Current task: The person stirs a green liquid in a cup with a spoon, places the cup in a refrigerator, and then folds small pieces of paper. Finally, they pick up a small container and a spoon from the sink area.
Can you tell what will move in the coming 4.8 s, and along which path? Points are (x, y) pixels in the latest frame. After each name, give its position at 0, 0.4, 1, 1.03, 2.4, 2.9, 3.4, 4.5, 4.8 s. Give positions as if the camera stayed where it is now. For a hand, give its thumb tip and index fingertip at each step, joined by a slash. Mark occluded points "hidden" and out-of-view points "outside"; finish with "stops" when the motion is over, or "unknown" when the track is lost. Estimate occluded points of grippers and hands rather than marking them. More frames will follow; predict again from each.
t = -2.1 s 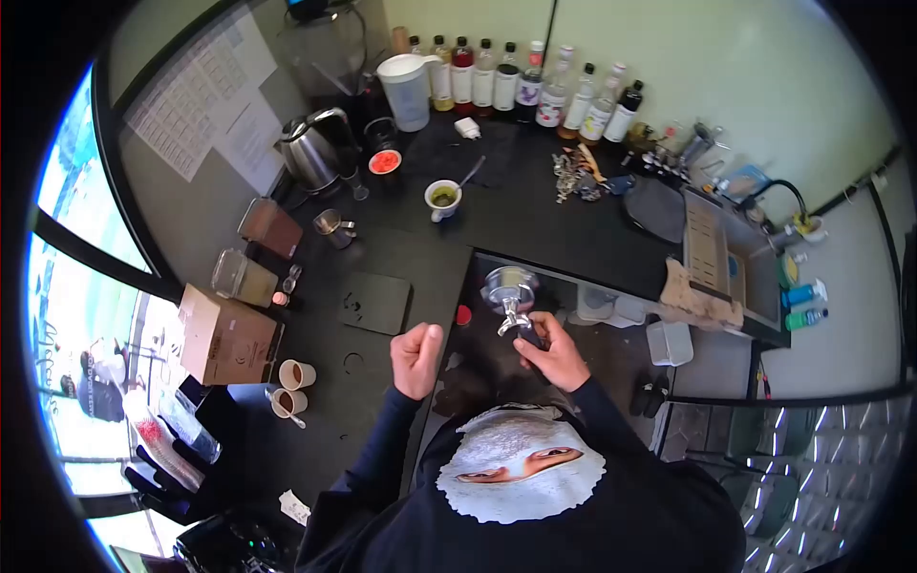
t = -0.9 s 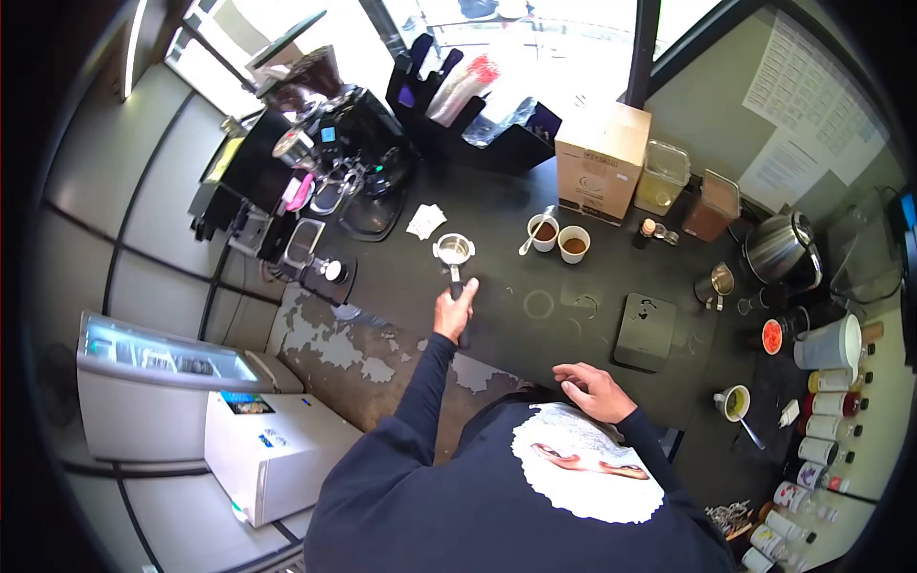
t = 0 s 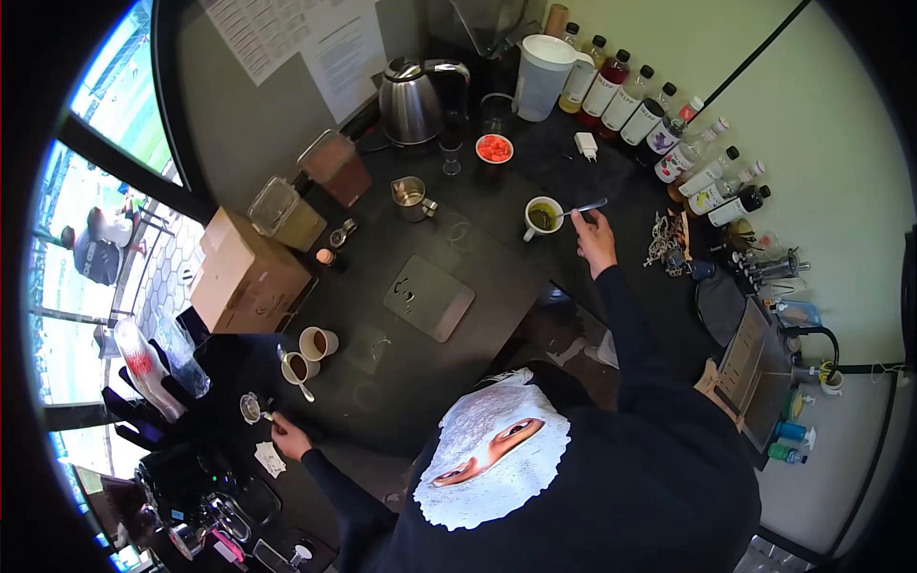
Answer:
white cup of green liquid: (543, 216) (543, 216) (539, 218) (538, 218) (458, 246) (451, 249) (450, 257) stops
long metal spoon: (576, 211) (560, 205) (563, 196) (562, 196) (472, 235) (476, 243) (473, 245) (453, 245) (465, 235)
left hand: (273, 412)/(276, 425) (445, 306)/(424, 279) (558, 233)/(531, 202) (558, 233)/(529, 202) (481, 264)/(436, 230) (473, 264)/(426, 231) (466, 275)/(425, 239) (466, 282)/(423, 244) (463, 277)/(417, 240)
right hand: (573, 213)/(582, 211) (555, 206)/(553, 202) (562, 204)/(559, 199) (561, 206)/(558, 200) (489, 260)/(478, 251) (507, 261)/(495, 256) (497, 254)/(491, 248) (481, 258)/(474, 246) (478, 248)/(473, 238)

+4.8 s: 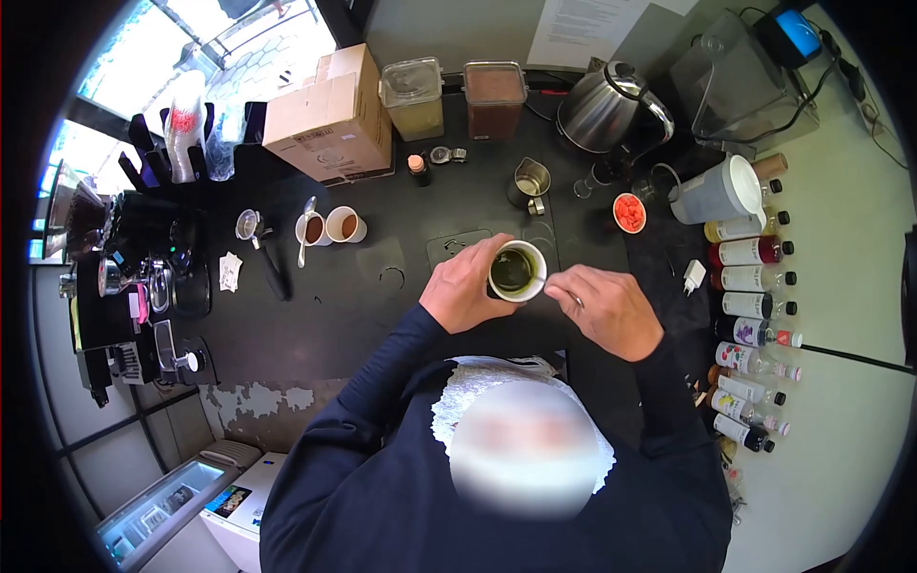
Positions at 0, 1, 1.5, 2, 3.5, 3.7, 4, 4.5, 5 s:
white cup of green liquid: (516, 271) (521, 275) (526, 279) (535, 277) (540, 275) stops
left hand: (513, 300)/(507, 237) (526, 307)/(520, 245) (534, 310)/(532, 247) (542, 311)/(541, 243) (545, 309)/(545, 241) stops
right hand: (549, 302)/(553, 289) (537, 280)/(546, 272) (541, 280)/(545, 267) (550, 273)/(556, 259) (562, 272)/(568, 260) (566, 268)/(572, 259) (573, 273)/(575, 266) stops

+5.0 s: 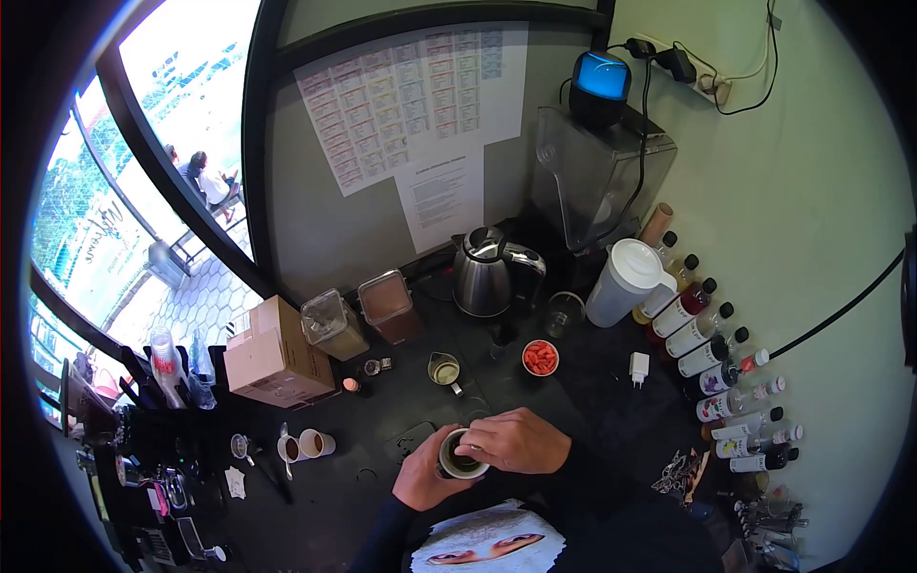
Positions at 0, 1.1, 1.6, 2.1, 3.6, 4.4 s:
white cup of green liquid: (461, 454) (467, 458) (459, 454) (456, 459) (423, 493) (395, 543)
long metal spoon: hidden hidden hidden hidden (464, 515) (427, 572)
left hand: (477, 479)/(456, 427) (482, 483)/(463, 430) (476, 479)/(454, 427) (473, 482)/(449, 431) (443, 513)/(407, 468) (403, 567)/(389, 522)
right hand: (466, 455)/(464, 445) (468, 463)/(471, 451) (463, 465)/(468, 453) (455, 466)/(460, 455) (488, 544)/(481, 533) outside

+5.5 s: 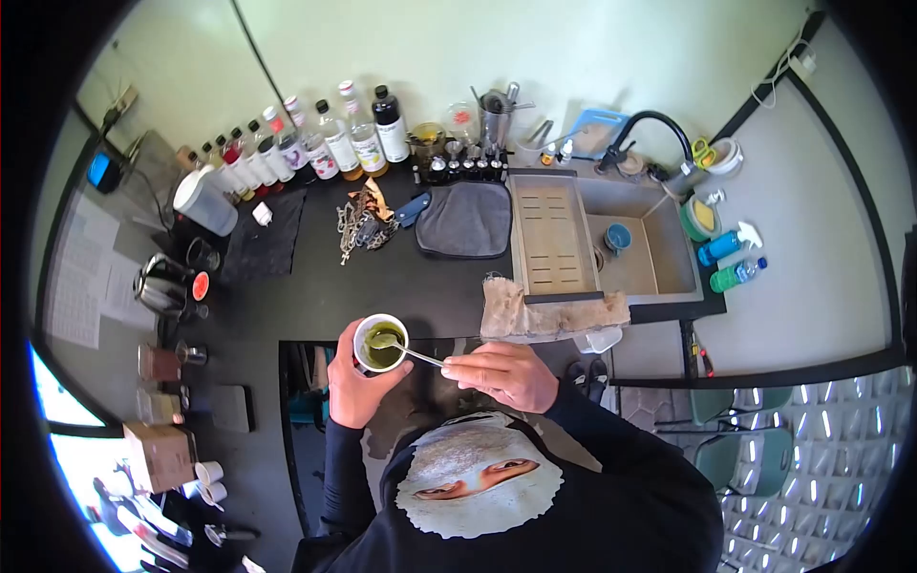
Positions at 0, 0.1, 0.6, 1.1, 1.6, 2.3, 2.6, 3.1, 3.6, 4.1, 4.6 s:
white cup of green liquid: (380, 344) (392, 332) (406, 269) (395, 247) (400, 244) (404, 246) (405, 253) (405, 262) stops
long metal spoon: (421, 357) (433, 346) (435, 288) (424, 267) (429, 268) (444, 247) (416, 249) (412, 255) (405, 257) (398, 250) (393, 256)
left hand: (406, 365)/(365, 320) (416, 356)/(380, 310) (424, 293)/(400, 244) (406, 270)/(392, 222) (410, 269)/(396, 223) (411, 272)/(398, 225) (411, 277)/(398, 226) (410, 286)/(396, 235) (412, 285)/(400, 234) (409, 287)/(396, 235) (407, 291)/(395, 239)
right hand: (464, 390)/(446, 370) (470, 379)/(454, 358) (468, 330)/(452, 303) (448, 303)/(435, 279) (454, 299)/(441, 274) (481, 253)/(472, 253) (426, 265)/(423, 250) (415, 265)/(417, 254) (409, 262)/(412, 253) (403, 258)/(405, 247) (401, 265)/(399, 254)

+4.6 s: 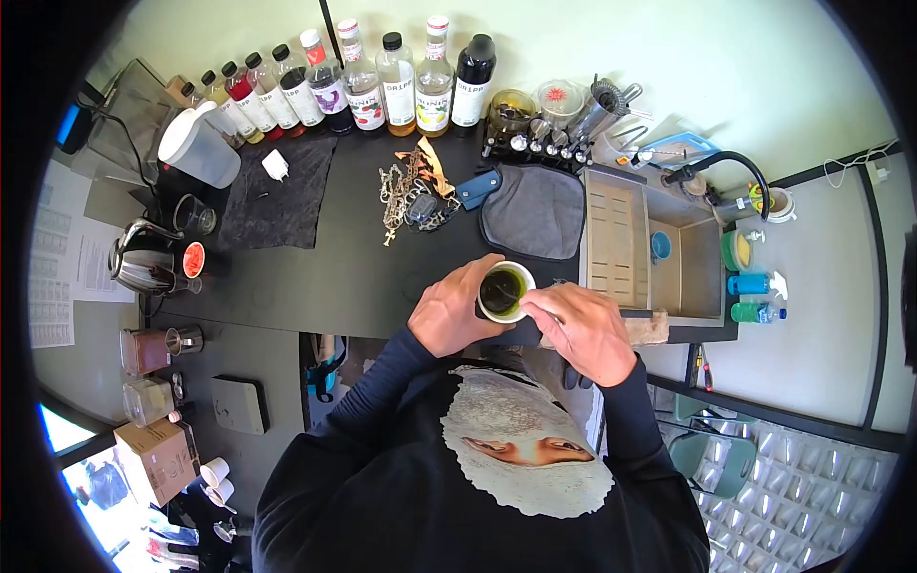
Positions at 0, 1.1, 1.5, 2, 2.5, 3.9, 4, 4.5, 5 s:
white cup of green liquid: (506, 292) (484, 269) (482, 268) (490, 266) (494, 261) (486, 276) stops
left hand: (507, 322)/(500, 258) (493, 301)/(478, 240) (488, 300)/(475, 235) (496, 301)/(484, 235) (502, 295)/(488, 228) (494, 307)/(479, 247) stops
right hand: (532, 314)/(533, 301) (552, 341)/(541, 327) (541, 339)/(534, 322) (549, 335)/(548, 317) (566, 319)/(555, 304) (553, 325)/(548, 313) (552, 330)/(548, 318) (549, 329)/(546, 315) (552, 319)/(538, 328)

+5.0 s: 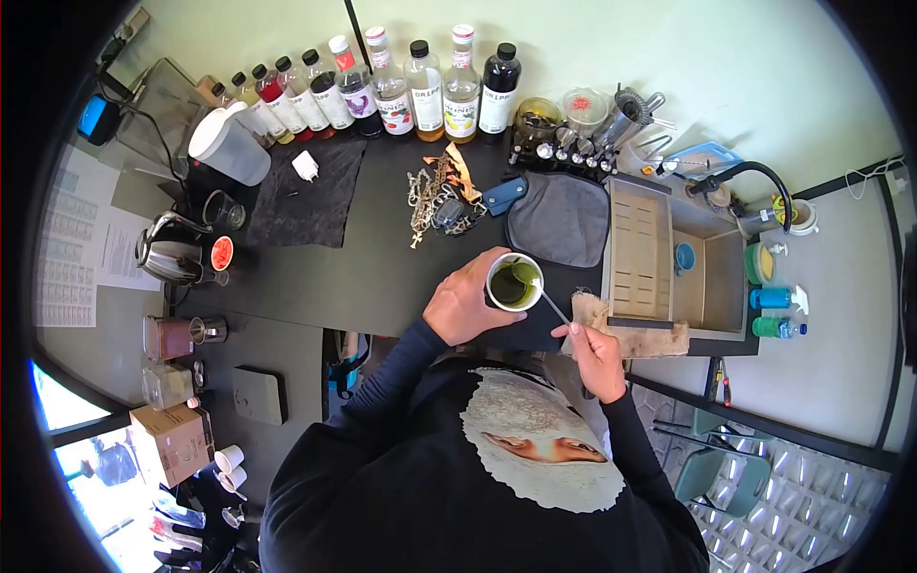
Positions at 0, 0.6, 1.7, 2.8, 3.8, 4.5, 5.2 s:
white cup of green liquid: (514, 282) (538, 269) (681, 287) (649, 348) outside outside outside
long metal spoon: (555, 307) (642, 268) (713, 296) (693, 345) outside outside outside
left hand: (518, 313)/(509, 251) (547, 300)/(535, 242) (687, 307)/(674, 262) (662, 362)/(637, 328) outside outside outside
right hand: (571, 326)/(558, 334) (662, 298)/(637, 313) (731, 306)/(724, 303) (699, 346)/(695, 334) outside outside outside

